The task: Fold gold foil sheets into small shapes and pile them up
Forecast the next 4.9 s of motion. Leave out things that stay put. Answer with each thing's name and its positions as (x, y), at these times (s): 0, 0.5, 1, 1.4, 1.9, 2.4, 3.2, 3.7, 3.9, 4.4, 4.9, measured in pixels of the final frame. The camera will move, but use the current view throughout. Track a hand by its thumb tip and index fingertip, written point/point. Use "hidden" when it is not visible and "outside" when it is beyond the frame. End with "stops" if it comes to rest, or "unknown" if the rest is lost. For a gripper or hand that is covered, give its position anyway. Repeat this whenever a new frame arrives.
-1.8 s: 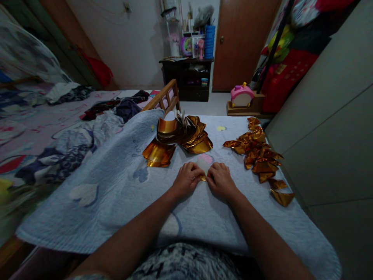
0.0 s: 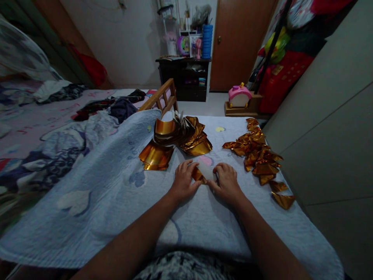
left hand: (199, 181)/(200, 164) (200, 181)/(196, 156) (202, 175)/(198, 167) (199, 185)/(201, 160) (198, 183)/(205, 178) (204, 185)/(206, 185) (198, 183)/(200, 183) (199, 182)/(199, 183) (198, 181)/(198, 183) (199, 180)/(197, 181) (198, 179)/(196, 181)
right hand: (211, 179)/(213, 174) (206, 183)/(208, 172) (208, 175)/(213, 160) (213, 169)/(220, 162) (213, 171)/(216, 163) (212, 172)/(210, 171) (203, 184)/(202, 184) (204, 181)/(205, 183) (204, 180)/(204, 183) stops

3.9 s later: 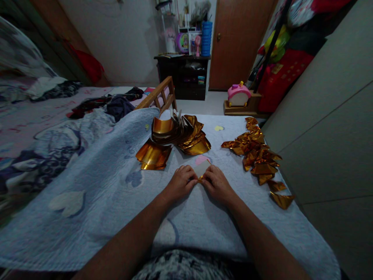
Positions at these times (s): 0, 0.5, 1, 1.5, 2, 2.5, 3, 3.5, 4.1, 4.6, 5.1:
left hand: (197, 181)/(197, 183) (197, 180)/(195, 181) (196, 179)/(195, 181) (197, 178)/(194, 180) (197, 178)/(196, 179) (196, 179)/(196, 179) (197, 178)/(197, 178) (197, 178)/(197, 177) (200, 179)/(198, 179) (201, 179)/(197, 156) (203, 178)/(201, 169)
right hand: (202, 180)/(202, 182) (203, 179)/(204, 181) (203, 178)/(203, 180) (203, 177)/(203, 180) (203, 178)/(201, 179) (202, 179)/(199, 173) (206, 179)/(197, 169) (216, 170)/(215, 167) (210, 171)/(212, 170) (207, 176)/(206, 174) (203, 175)/(201, 175)

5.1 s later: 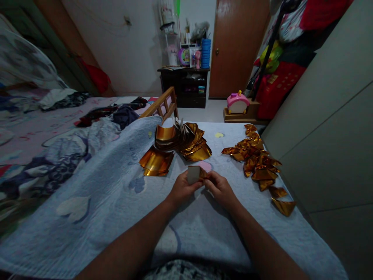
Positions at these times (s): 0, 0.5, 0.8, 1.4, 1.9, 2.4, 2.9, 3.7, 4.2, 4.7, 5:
small gold foil sheet with pale backing: (197, 174) (198, 177) (199, 176) (198, 178) (203, 194) (203, 186) (205, 185) (205, 184) stops
left hand: (205, 183)/(203, 175) (208, 186)/(207, 180) (209, 187)/(208, 182) (209, 188)/(207, 182) (201, 179)/(198, 181) (199, 177)/(196, 174) (200, 184)/(205, 178) (199, 182)/(205, 181) stops
right hand: (204, 180)/(203, 181) (205, 176)/(204, 183) (205, 176)/(206, 183) (206, 176)/(205, 182) (204, 183)/(205, 188) (208, 179)/(209, 181) (212, 177)/(213, 180) (214, 175)/(211, 177) (204, 198)/(201, 187) (210, 195)/(202, 191) (208, 192)/(203, 189)

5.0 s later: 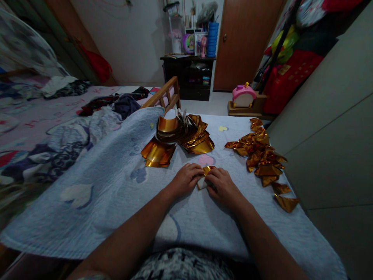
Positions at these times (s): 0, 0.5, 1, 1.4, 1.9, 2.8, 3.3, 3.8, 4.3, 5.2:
right hand: (209, 185)/(204, 182) (205, 185)/(202, 184) (201, 183)/(199, 184) (205, 178)/(204, 181) (205, 177)/(204, 178) (203, 178)/(203, 178) (203, 178)/(205, 172) (211, 183)/(211, 168) (217, 173)/(213, 168) (213, 177)/(208, 177)

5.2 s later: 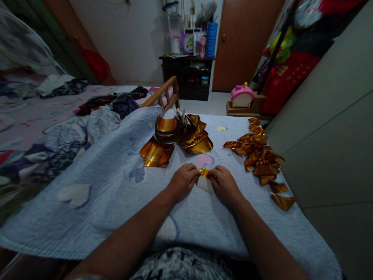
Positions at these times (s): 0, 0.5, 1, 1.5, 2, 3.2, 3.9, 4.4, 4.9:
left hand: (198, 176)/(202, 175) (200, 178)/(203, 178) (200, 178)/(205, 177) (194, 170)/(200, 170) (199, 175)/(201, 177) (205, 185)/(201, 185) (202, 181)/(202, 182) stops
right hand: (212, 176)/(207, 177) (213, 180)/(208, 180) (217, 190)/(206, 182) (212, 187)/(207, 182) (206, 189)/(206, 182) (209, 184)/(207, 185) (215, 181)/(209, 180) (210, 180)/(208, 179) (208, 179)/(208, 179)

